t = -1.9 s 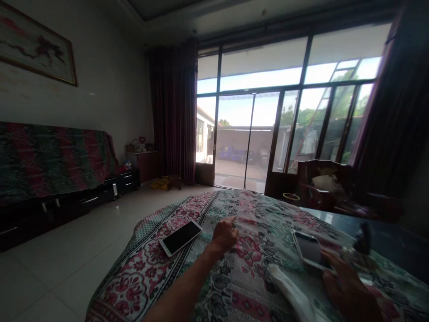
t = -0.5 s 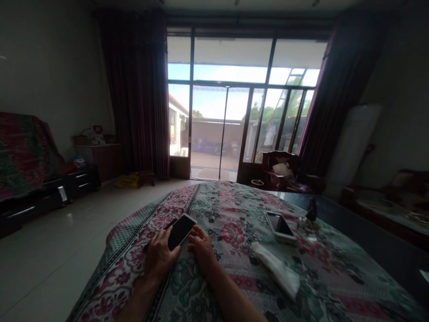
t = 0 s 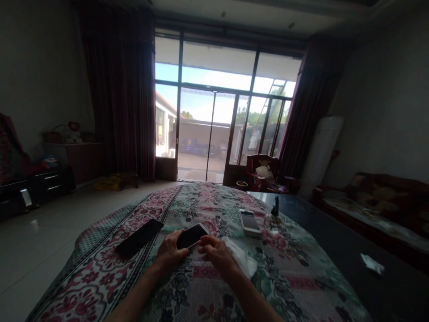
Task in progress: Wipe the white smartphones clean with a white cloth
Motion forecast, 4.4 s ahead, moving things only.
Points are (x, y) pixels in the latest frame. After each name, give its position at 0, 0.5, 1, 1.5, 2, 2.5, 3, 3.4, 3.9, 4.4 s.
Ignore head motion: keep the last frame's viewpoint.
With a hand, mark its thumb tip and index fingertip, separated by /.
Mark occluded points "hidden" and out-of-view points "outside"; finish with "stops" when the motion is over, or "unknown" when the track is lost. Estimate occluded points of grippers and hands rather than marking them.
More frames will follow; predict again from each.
white smartphone: (191, 236) (210, 239) (207, 240) (208, 239) (212, 239) (209, 239) (209, 239) stops
white cloth: (241, 258) (226, 243) (226, 242) (212, 236) (224, 245) (224, 240) (206, 233) (228, 253) (223, 243) (225, 250)
left hand: (184, 250)/(184, 230) (196, 251)/(202, 227) (191, 252)/(193, 231) (197, 251)/(196, 231) (197, 251)/(197, 233) (198, 253)/(197, 233) (197, 253)/(197, 233) (194, 252)/(196, 231) stops
right hand: (205, 246)/(201, 238) (228, 250)/(222, 243) (231, 246)/(223, 240) (214, 238)/(209, 240) (202, 236)/(198, 238) (207, 235)/(204, 238) (207, 234)/(204, 238) (201, 246)/(199, 250) (198, 236)/(196, 239) (199, 245)/(197, 248)

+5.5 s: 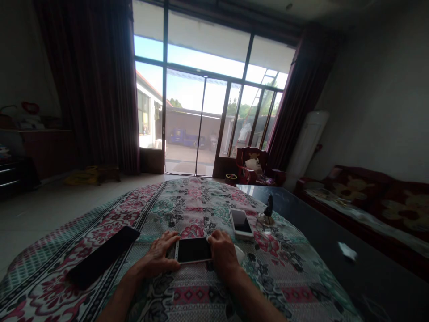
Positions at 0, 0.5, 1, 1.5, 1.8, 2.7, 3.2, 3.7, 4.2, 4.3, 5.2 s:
white cloth: (237, 254) (231, 263) (242, 259) (218, 261) (240, 261) (216, 263) (219, 268) (236, 267) (221, 258) (213, 258) (241, 266)
right hand: (214, 243)/(208, 246) (200, 258)/(197, 261) (213, 248)/(209, 252) (189, 253)/(185, 252) (215, 244)/(210, 244) (186, 262)/(180, 261) (189, 263)/(182, 260) (207, 252)/(202, 255) (194, 250)/(190, 248) (184, 253)/(182, 247) (217, 249)/(210, 245)

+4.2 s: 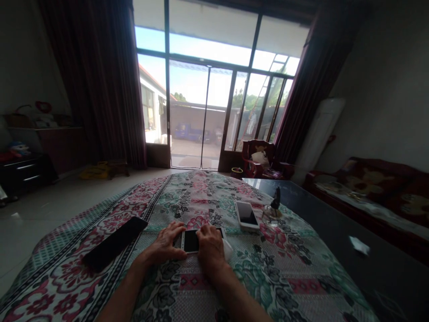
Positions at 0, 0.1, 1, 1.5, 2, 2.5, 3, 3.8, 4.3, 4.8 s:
white cloth: (227, 249) (218, 248) (246, 257) (215, 248) (224, 266) (219, 252) (220, 256) (246, 262) (216, 254) (248, 253)
right hand: (200, 241)/(196, 238) (190, 243)/(188, 237) (223, 240)/(215, 236) (186, 244)/(185, 236) (193, 258)/(189, 257) (188, 246)/(185, 242) (190, 248)/(186, 246) (222, 241)/(214, 238) (188, 247)/(188, 238) (223, 236)/(217, 234)

